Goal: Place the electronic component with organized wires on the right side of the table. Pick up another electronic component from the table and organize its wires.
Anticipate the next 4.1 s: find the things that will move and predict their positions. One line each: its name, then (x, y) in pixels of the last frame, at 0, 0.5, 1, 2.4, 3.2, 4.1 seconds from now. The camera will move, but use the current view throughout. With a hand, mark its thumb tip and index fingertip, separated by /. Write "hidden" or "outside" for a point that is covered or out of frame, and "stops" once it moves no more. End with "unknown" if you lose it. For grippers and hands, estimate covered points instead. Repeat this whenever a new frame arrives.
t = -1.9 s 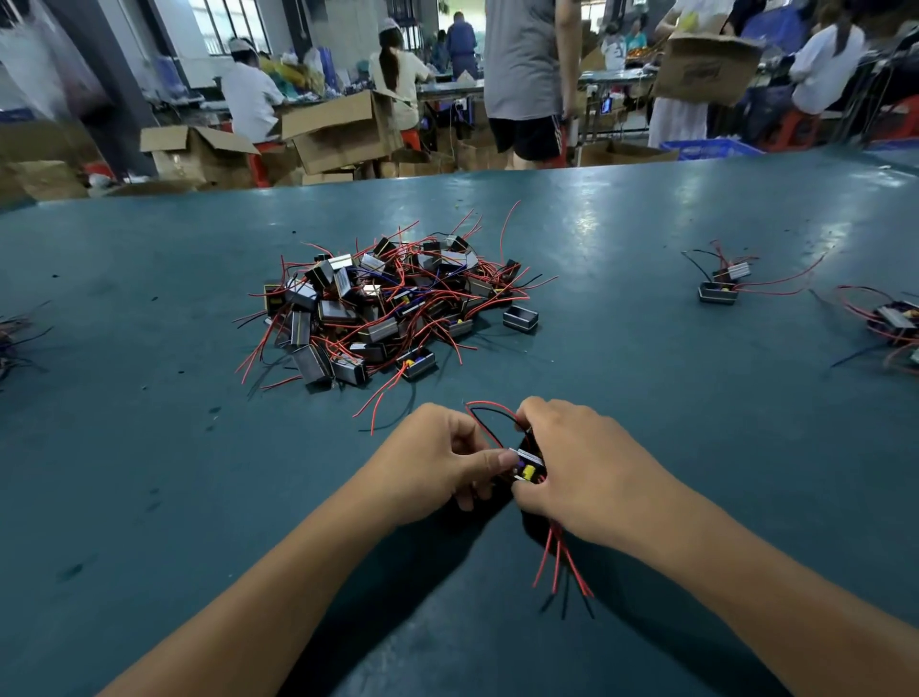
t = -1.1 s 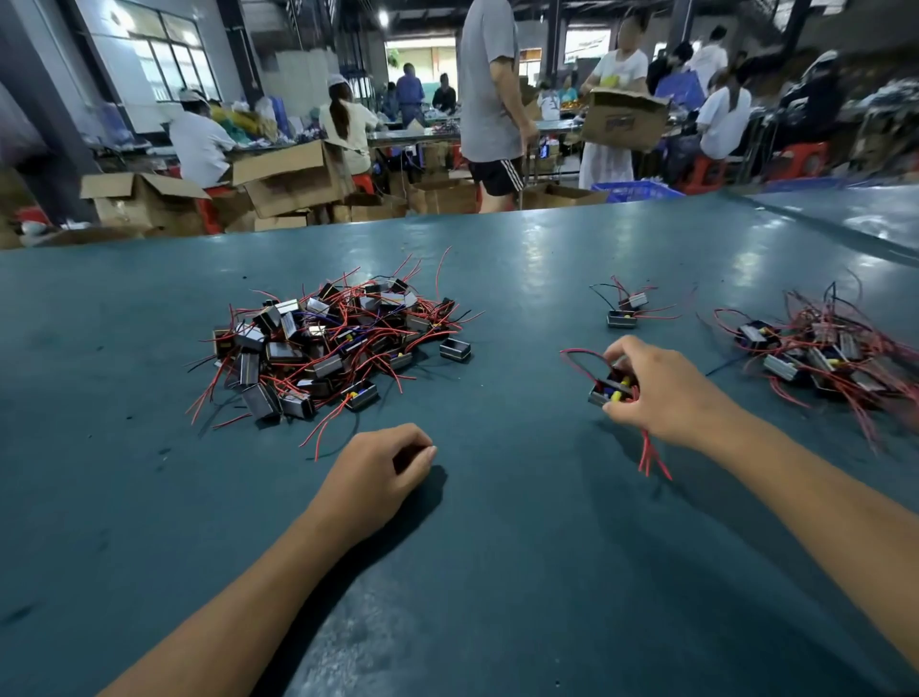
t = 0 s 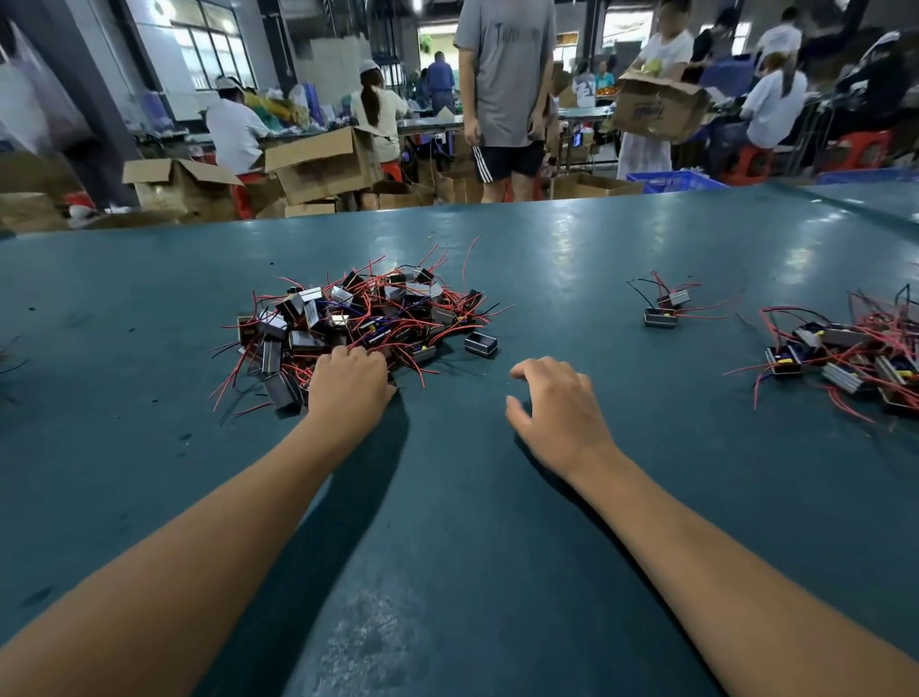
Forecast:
black module with red wires: (398, 412) (417, 435) (448, 469) (439, 467) (406, 477) (406, 477)
black module with red wires: (281, 394) (281, 394) (281, 394) (294, 355) (423, 402) (447, 406)
left hand: (392, 379)/(369, 366) (426, 439)/(407, 426) (444, 461)/(435, 443) (312, 362)/(298, 342) (436, 424)/(430, 365) (459, 422)/(440, 394)
right hand: (510, 393)/(516, 371) (506, 394)/(509, 377) (456, 430)/(459, 436) (452, 432)/(446, 433) (461, 392)/(453, 400) (475, 384)/(464, 389)

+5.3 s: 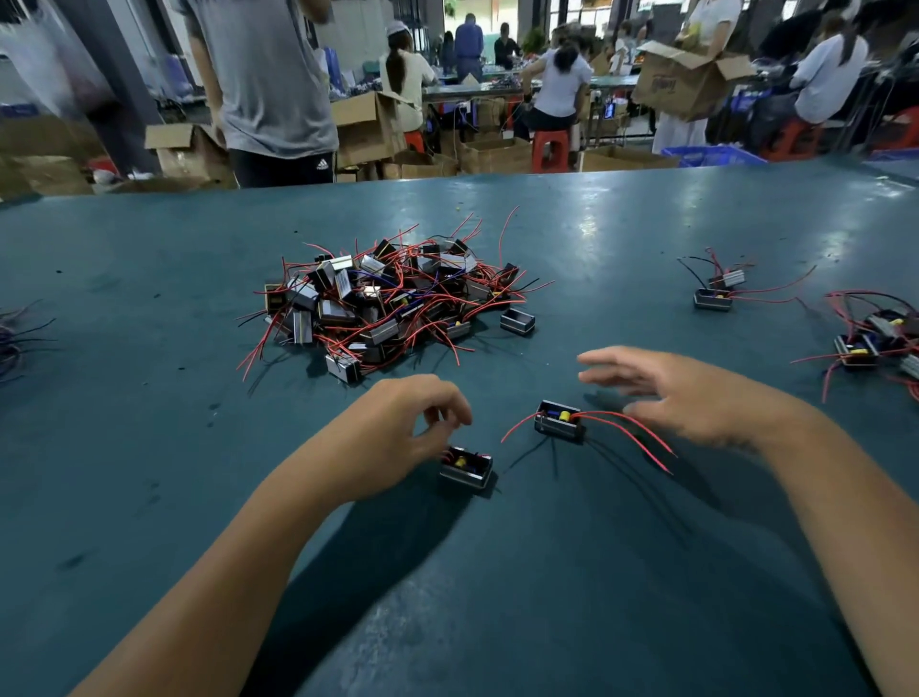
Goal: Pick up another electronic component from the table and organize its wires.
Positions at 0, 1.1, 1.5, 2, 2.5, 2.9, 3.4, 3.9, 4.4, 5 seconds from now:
black module with red wires: (560, 421) (527, 408) (525, 413) (540, 442) (535, 452) (535, 452) (535, 452) (535, 452) (541, 437) (536, 448)
left hand: (451, 425)/(466, 427) (526, 436)/(501, 413) (486, 390)/(483, 410) (491, 435)/(486, 447) (484, 460)/(477, 459) (469, 449)/(468, 458) (478, 446)/(467, 449) (484, 453)/(486, 457) (481, 447)/(489, 451) (473, 440)/(479, 443)
right hand: (629, 414)/(581, 371) (524, 428)/(508, 368) (519, 433)/(500, 360) (542, 453)/(518, 418) (565, 419)/(529, 391) (487, 459)/(489, 446) (493, 473)/(497, 465) (537, 401)/(519, 394) (525, 433)/(523, 436) (511, 437)/(509, 433)

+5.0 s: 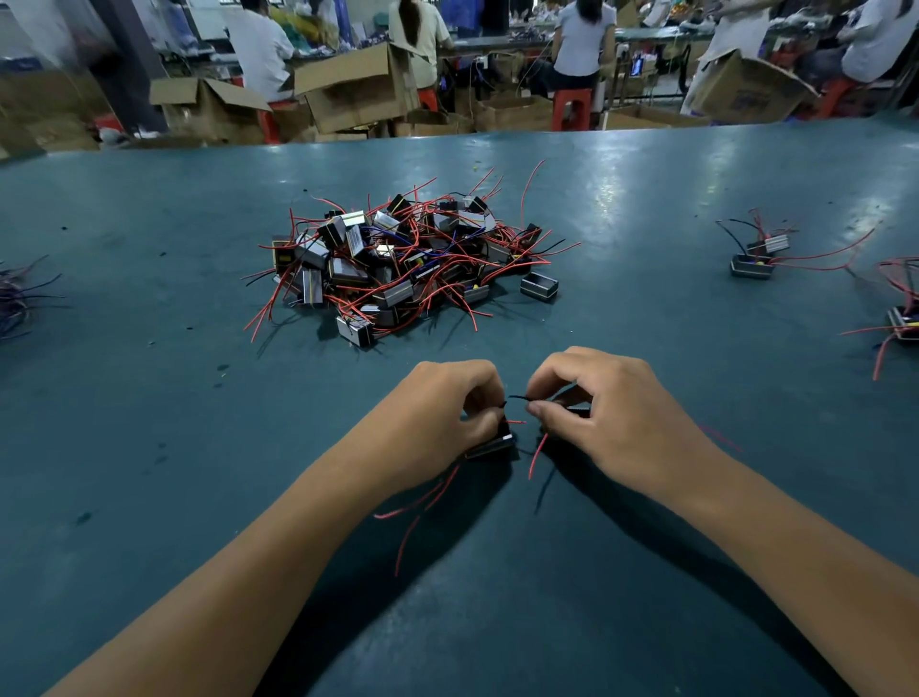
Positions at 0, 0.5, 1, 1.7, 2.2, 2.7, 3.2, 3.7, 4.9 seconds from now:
black module with red wires: (574, 417) (574, 453) (567, 455) (559, 439) (570, 439) (572, 451) (572, 462) (598, 445) (582, 436)
left hand: (492, 409)/(499, 412) (501, 413)/(497, 417) (508, 407)/(505, 416) (508, 392)/(505, 388) (525, 380)/(515, 375) (506, 370)/(501, 373) (494, 370)/(493, 382) (496, 376)/(497, 365) (516, 374)/(521, 376)
right hand: (534, 406)/(532, 402) (534, 399)/(532, 403) (525, 401)/(528, 405) (534, 390)/(535, 397) (533, 380)/(537, 388) (527, 383)/(530, 391) (525, 387)/(525, 393) (549, 380)/(552, 387) (547, 381)/(549, 386)

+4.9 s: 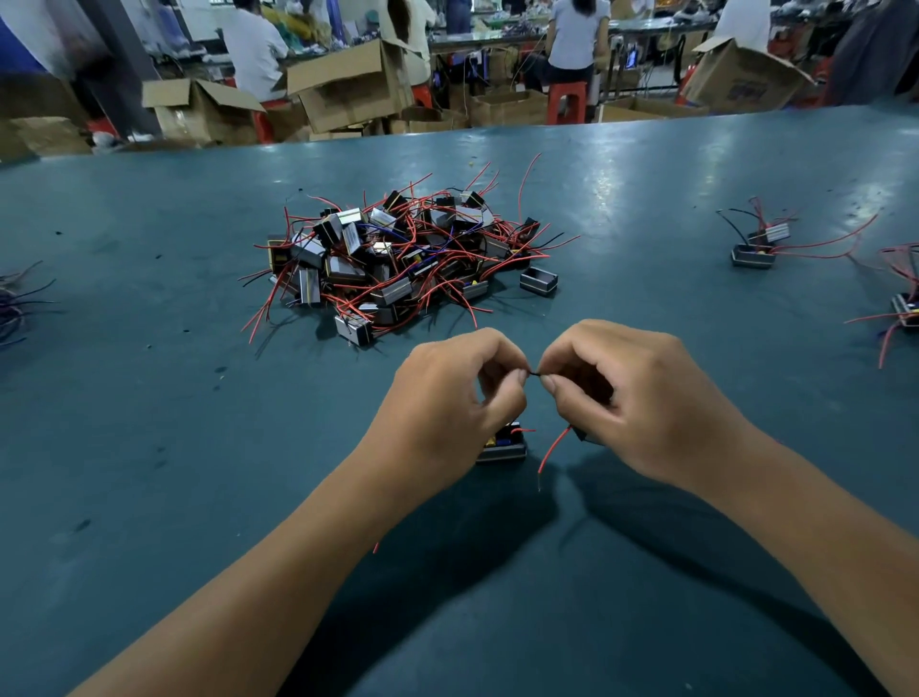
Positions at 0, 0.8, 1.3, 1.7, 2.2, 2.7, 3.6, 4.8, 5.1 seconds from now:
black module with red wires: (589, 433) (612, 450) (606, 446) (608, 436) hidden hidden (587, 444) (579, 444) (571, 433)
left hand: (518, 370)/(523, 372) (505, 365)/(505, 375) (511, 366)/(511, 370) (522, 373)/(525, 386) (516, 389)/(516, 404) (510, 389)/(513, 402) (508, 383)/(516, 384) (524, 382)/(521, 379) (518, 367)/(512, 375)
right hand: (550, 377)/(551, 381) (540, 381)/(545, 393) (544, 378)/(539, 387) (542, 385)/(553, 393) (544, 395)/(546, 396) (545, 395)/(549, 396) (541, 385)/(548, 394) (539, 387)/(547, 396) (534, 374)/(538, 379)

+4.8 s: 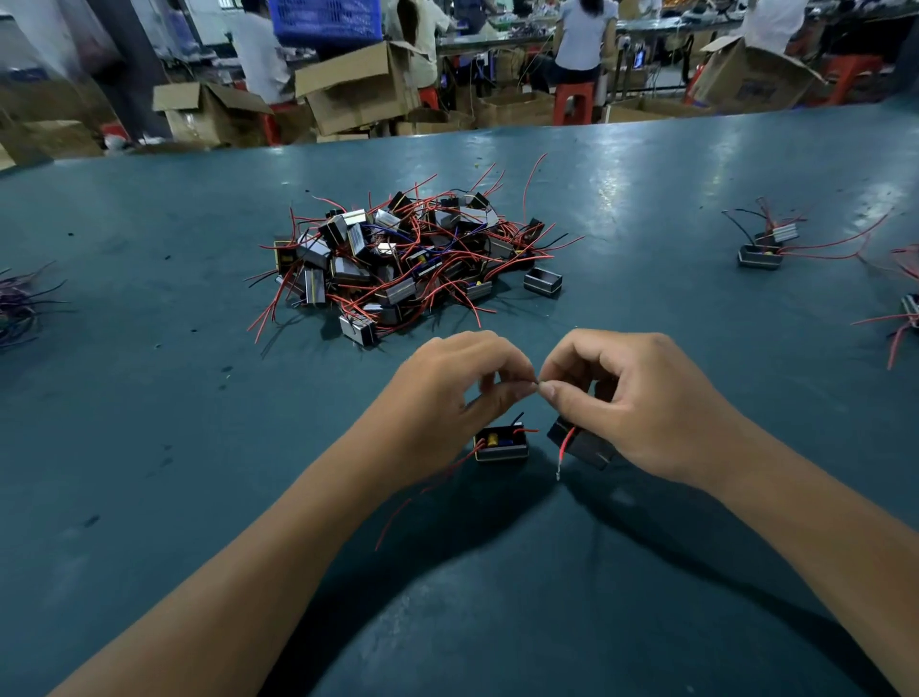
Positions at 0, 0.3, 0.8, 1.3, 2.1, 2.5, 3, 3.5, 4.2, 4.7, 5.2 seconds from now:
black module with red wires: (582, 443) (573, 432) (611, 431) (580, 451) (577, 446) hidden hidden hidden hidden (581, 449) (580, 455)
left hand: (527, 381)/(523, 378) (520, 366)/(514, 374) (501, 366)/(498, 375) (514, 414)/(509, 421) (520, 407)/(515, 413) (522, 409)/(515, 414) (522, 410)/(515, 414) (522, 412)/(512, 415) stops
right hand: (541, 385)/(549, 395) (536, 373)/(540, 377) (565, 380)/(569, 387) (540, 399)/(541, 408) (524, 402)/(534, 408) (522, 402)/(530, 411) (523, 398)/(529, 411) (524, 399)/(529, 412) (525, 402)/(530, 415) (525, 403)/(528, 411) (518, 402)/(521, 401)

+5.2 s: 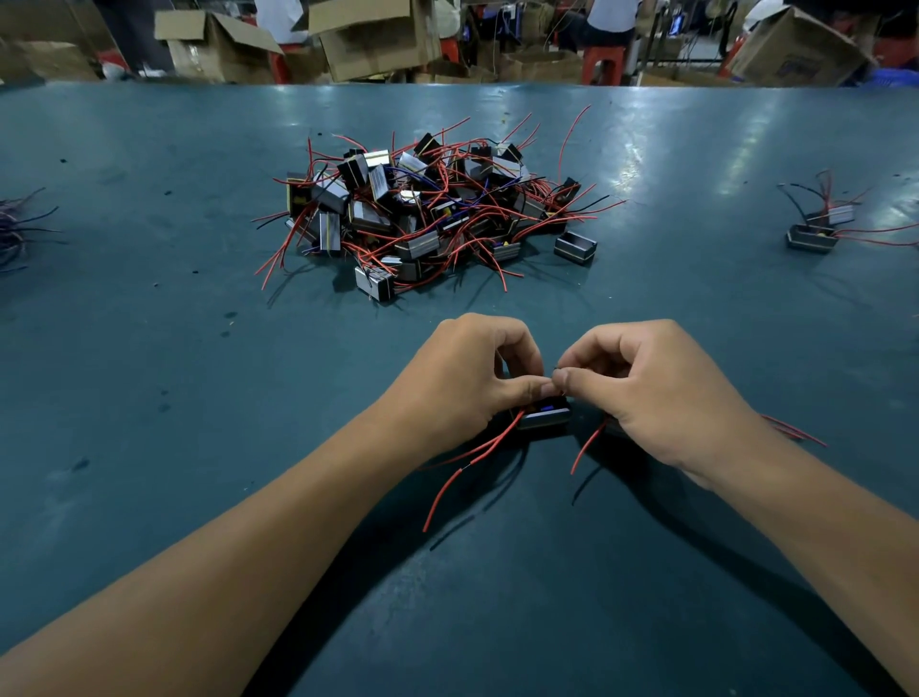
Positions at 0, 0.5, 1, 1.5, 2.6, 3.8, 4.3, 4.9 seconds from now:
black module with red wires: (616, 434) (615, 441) (609, 447) (605, 453) (611, 450) (612, 444) stops
left hand: (558, 387)/(537, 381) (544, 366)/(546, 376) (549, 366)/(537, 374) (534, 373)/(534, 379) (543, 368)/(537, 381) (540, 378)/(540, 366) (538, 388)/(542, 369) (546, 361)/(545, 366)
right hand: (550, 371)/(555, 371) (552, 375)/(565, 388) (554, 382)/(559, 390) (549, 389)/(559, 398) (550, 384)/(556, 392) (546, 383)/(559, 392) stops

